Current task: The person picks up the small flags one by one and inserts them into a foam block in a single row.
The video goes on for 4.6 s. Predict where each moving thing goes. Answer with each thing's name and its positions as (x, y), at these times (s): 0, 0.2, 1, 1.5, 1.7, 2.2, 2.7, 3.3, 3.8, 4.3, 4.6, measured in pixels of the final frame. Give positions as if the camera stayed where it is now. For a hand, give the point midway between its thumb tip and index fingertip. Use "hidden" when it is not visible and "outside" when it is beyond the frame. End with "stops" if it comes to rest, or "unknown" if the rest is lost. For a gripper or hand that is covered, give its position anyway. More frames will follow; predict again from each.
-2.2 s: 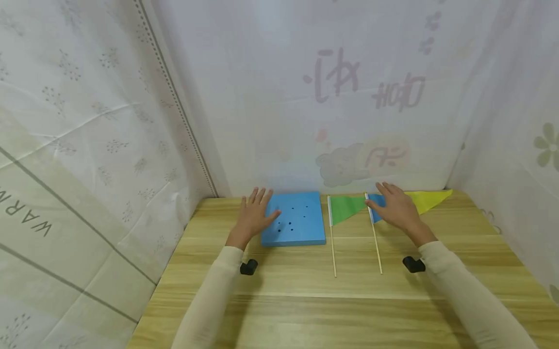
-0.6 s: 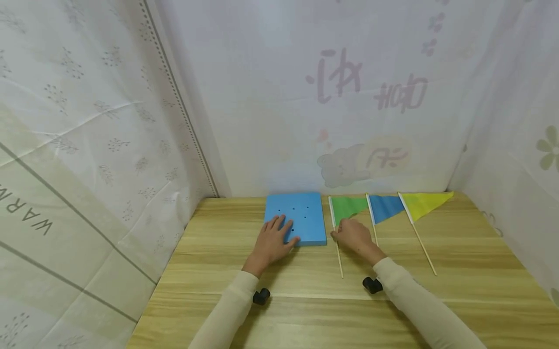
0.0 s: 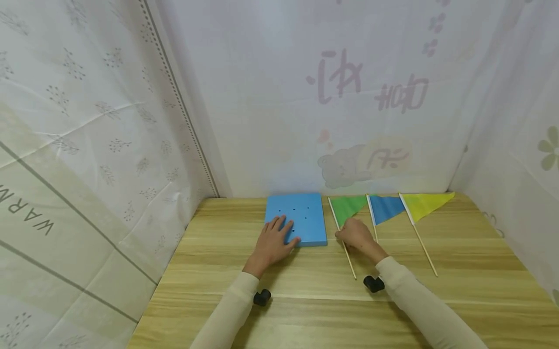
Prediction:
green pennant flag on a stick: (344, 207) (344, 208) (347, 200) (343, 187) (344, 181) (346, 162) (340, 151) (334, 143) (328, 138) (320, 137) (313, 135)
right hand: (337, 239) (336, 240) (338, 230) (337, 217) (337, 212) (332, 200) (327, 191) (322, 183) (316, 179) (307, 177) (300, 176)

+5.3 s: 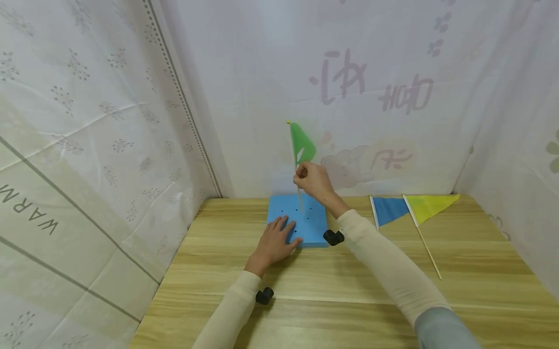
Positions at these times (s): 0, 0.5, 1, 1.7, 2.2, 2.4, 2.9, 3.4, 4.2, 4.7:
green pennant flag on a stick: (300, 141) (290, 142) (287, 144) (283, 150) (283, 153) (283, 153) (281, 159) (283, 159) (283, 165) (283, 165)
right hand: (289, 176) (280, 177) (275, 178) (269, 182) (269, 184) (268, 184) (268, 188) (269, 189) (303, 190) (346, 189)

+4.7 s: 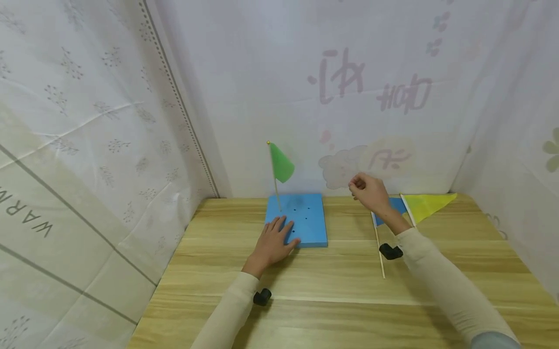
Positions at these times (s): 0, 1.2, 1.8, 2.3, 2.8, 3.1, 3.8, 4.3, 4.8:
blue pennant flag on a stick: (392, 207) (384, 208) (385, 207) (384, 200) (382, 190) (382, 179) (380, 165) (371, 158) (361, 155)
right hand: (343, 185) (378, 237) (376, 238) (374, 229) (373, 219) (371, 214) (368, 205) (357, 199) (348, 194)

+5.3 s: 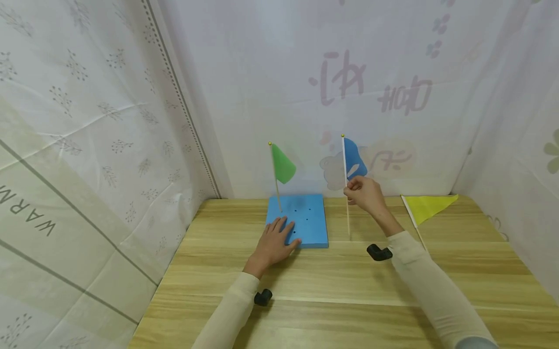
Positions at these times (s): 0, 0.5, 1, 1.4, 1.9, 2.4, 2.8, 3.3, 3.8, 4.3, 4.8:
blue pennant flag on a stick: (352, 154) (342, 151) (331, 148) (322, 147) (312, 148) (305, 147) (302, 149) (298, 158) (299, 158) stops
right hand: (341, 189) (330, 185) (320, 182) (310, 181) (299, 180) (292, 178) (288, 180) (285, 185) (287, 187) (298, 188) (350, 192)

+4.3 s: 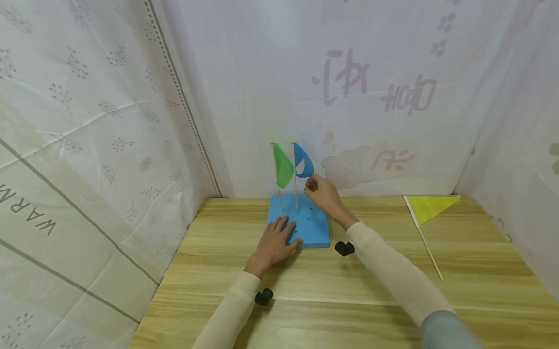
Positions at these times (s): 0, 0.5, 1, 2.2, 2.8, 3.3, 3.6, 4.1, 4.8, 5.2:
yellow pennant flag on a stick: (425, 207) (425, 207) (425, 207) (427, 210) (426, 204) (418, 192) (412, 184) (403, 171) (391, 156) (385, 152)
right hand: (300, 188) (352, 192) (399, 202) (422, 239) (416, 232) (408, 223) (398, 215) (386, 207) (370, 198) (363, 195)

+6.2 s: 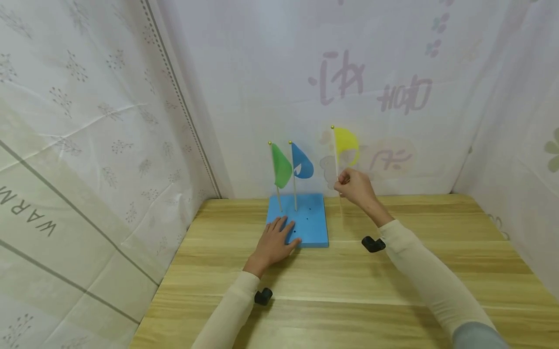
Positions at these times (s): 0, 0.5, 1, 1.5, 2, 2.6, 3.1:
yellow pennant flag on a stick: (343, 140) (332, 138) (321, 140) (317, 146) stops
right hand: (332, 184) (319, 178) (307, 177) (303, 181) (301, 186) (304, 186) unknown

